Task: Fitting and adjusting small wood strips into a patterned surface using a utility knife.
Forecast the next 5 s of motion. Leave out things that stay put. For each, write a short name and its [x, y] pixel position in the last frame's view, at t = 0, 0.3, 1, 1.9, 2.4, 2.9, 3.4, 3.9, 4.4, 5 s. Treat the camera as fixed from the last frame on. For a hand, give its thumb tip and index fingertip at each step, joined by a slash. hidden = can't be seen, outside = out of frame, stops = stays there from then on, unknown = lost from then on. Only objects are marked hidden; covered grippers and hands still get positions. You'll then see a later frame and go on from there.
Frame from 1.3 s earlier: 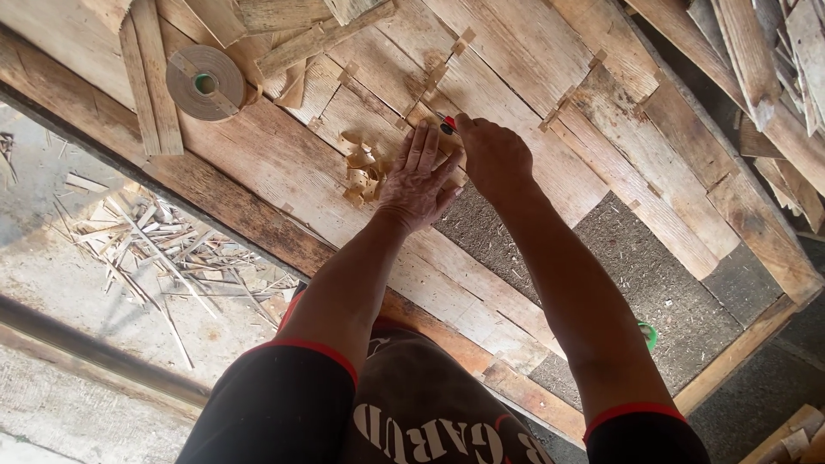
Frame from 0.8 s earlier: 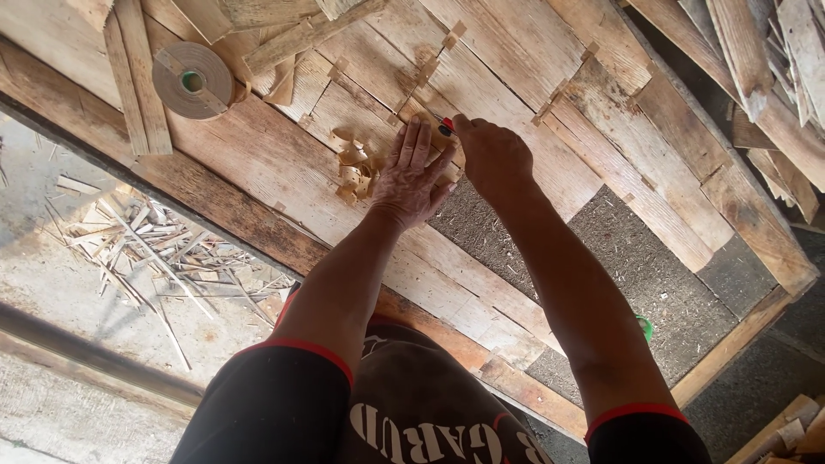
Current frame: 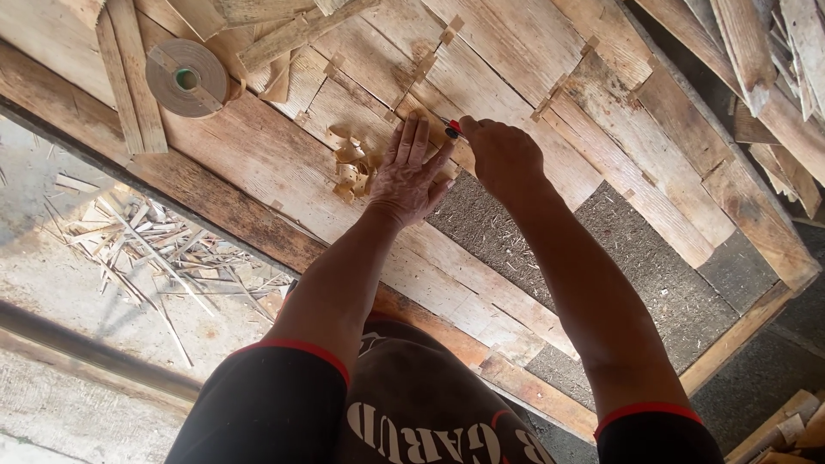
red utility knife: [455, 128] [457, 131] [469, 141] [486, 155] [493, 163] [504, 175] [514, 185] [522, 193] [522, 180] [523, 181]
left hand: [453, 180]/[452, 135] [453, 180]/[453, 135] [453, 179]/[453, 134] [454, 182]/[455, 137] [455, 184]/[455, 139] [457, 185]/[458, 141] [457, 187]/[458, 144] [455, 187]/[457, 145] [451, 175]/[454, 136] [479, 209]/[493, 158]
right hand: [483, 150]/[469, 128] [487, 153]/[471, 131] [495, 161]/[482, 141] [514, 177]/[500, 154] [517, 185]/[507, 161] [527, 202]/[515, 173] [538, 218]/[525, 185] [546, 218]/[533, 192] [540, 203]/[536, 183] [539, 208]/[535, 183]

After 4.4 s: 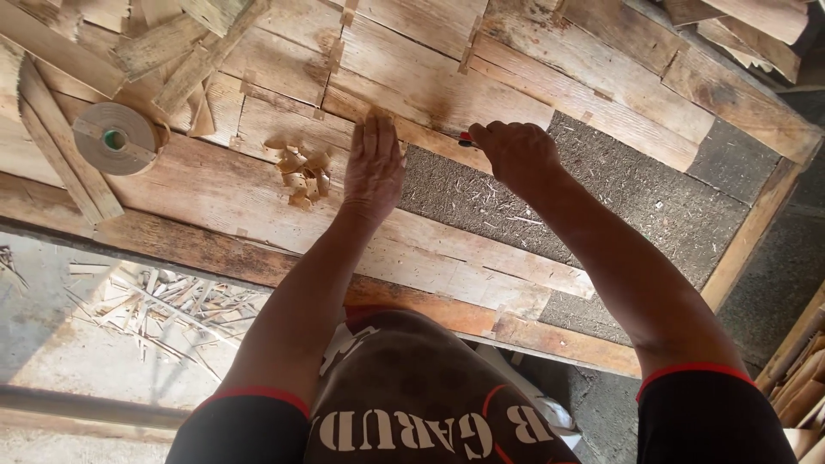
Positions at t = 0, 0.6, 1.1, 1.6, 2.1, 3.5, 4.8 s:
red utility knife: [467, 137] [469, 137] [484, 142] [485, 143] [490, 143] [506, 151] [525, 164]
left hand: [402, 154]/[390, 116] [439, 179]/[435, 124] [434, 180]/[434, 121] [444, 177]/[428, 118] [455, 186]/[448, 129] [461, 199]/[461, 138] [458, 202]/[457, 140]
right hand: [492, 153]/[482, 135] [494, 158]/[481, 135] [513, 163]/[495, 141] [511, 161]/[498, 141] [518, 161]/[501, 141] [536, 163]/[515, 148] [555, 175]/[533, 161]

